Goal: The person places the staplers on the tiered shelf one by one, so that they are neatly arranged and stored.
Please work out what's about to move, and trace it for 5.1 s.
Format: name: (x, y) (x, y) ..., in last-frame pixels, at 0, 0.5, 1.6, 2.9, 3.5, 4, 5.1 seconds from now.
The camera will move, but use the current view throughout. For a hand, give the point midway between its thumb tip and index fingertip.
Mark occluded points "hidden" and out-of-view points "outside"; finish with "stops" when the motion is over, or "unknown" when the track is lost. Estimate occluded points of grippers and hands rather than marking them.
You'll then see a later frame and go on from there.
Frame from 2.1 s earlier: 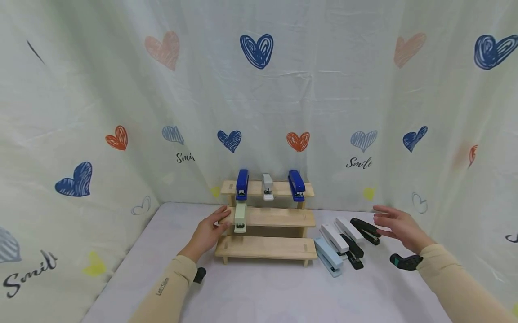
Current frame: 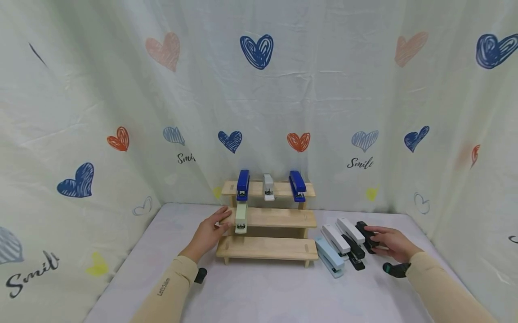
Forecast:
black stapler: (366, 236) (374, 239) (386, 247) (317, 230) (281, 222) (272, 219) (268, 216)
right hand: (368, 238) (377, 239) (391, 243) (320, 228) (281, 221) (269, 217) (265, 214)

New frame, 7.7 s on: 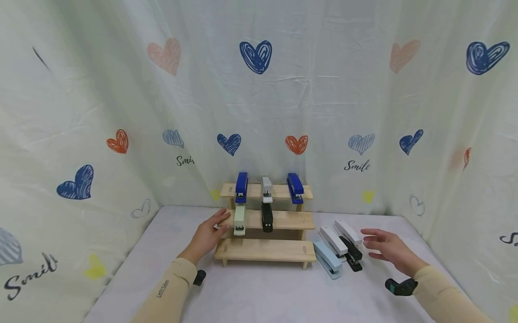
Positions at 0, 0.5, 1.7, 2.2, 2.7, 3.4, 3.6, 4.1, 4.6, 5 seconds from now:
white stapler: (348, 232) (348, 232) (351, 235) (369, 239) (376, 237) (361, 233) (350, 231) (320, 228) (302, 225) (300, 222)
right hand: (364, 238) (355, 230) (354, 236) (372, 236) (380, 235) (365, 232) (353, 230) (320, 225) (302, 221) (299, 219)

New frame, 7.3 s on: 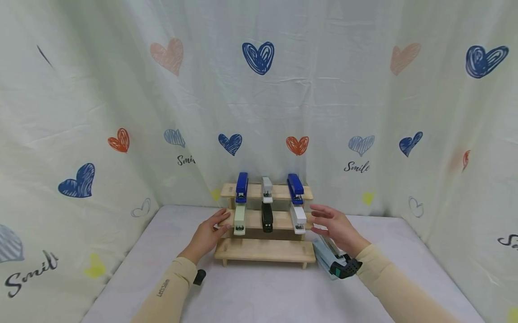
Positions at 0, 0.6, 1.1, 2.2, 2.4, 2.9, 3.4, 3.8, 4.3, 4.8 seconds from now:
black stapler: (351, 255) (351, 255) (351, 255) (350, 254) (351, 254) (352, 256) (363, 255) (363, 251) (337, 256) (313, 262)
right hand: (310, 214) (353, 233) (352, 251) (351, 252) (351, 252) (354, 252) (369, 251) (368, 246) (339, 251) (313, 258)

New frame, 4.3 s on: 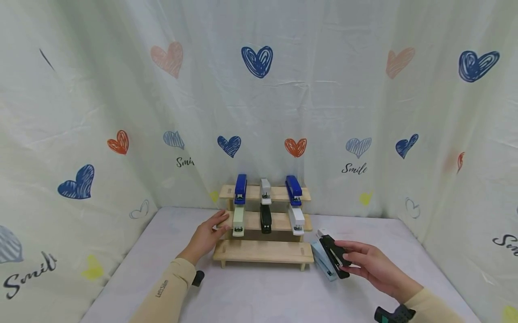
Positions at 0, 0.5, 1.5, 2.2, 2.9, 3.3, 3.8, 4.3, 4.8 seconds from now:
black stapler: (335, 256) (312, 262) (251, 259) (241, 255) stops
right hand: (338, 251) (312, 259) (246, 253) (235, 251) (233, 249) (233, 249) (233, 248) (235, 249) (255, 256)

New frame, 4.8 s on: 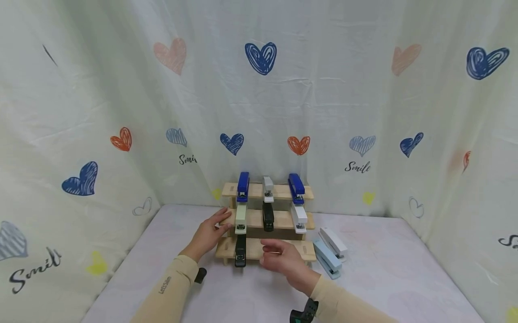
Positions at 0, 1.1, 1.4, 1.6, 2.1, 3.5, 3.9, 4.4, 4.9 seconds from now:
white stapler: (333, 242) (333, 242) (333, 242) (333, 243) (333, 243) (348, 244) (352, 244) (346, 245) (333, 254)
right hand: (257, 254) (345, 235) (338, 240) (337, 241) (336, 243) (352, 242) (356, 241) (350, 243) (331, 254)

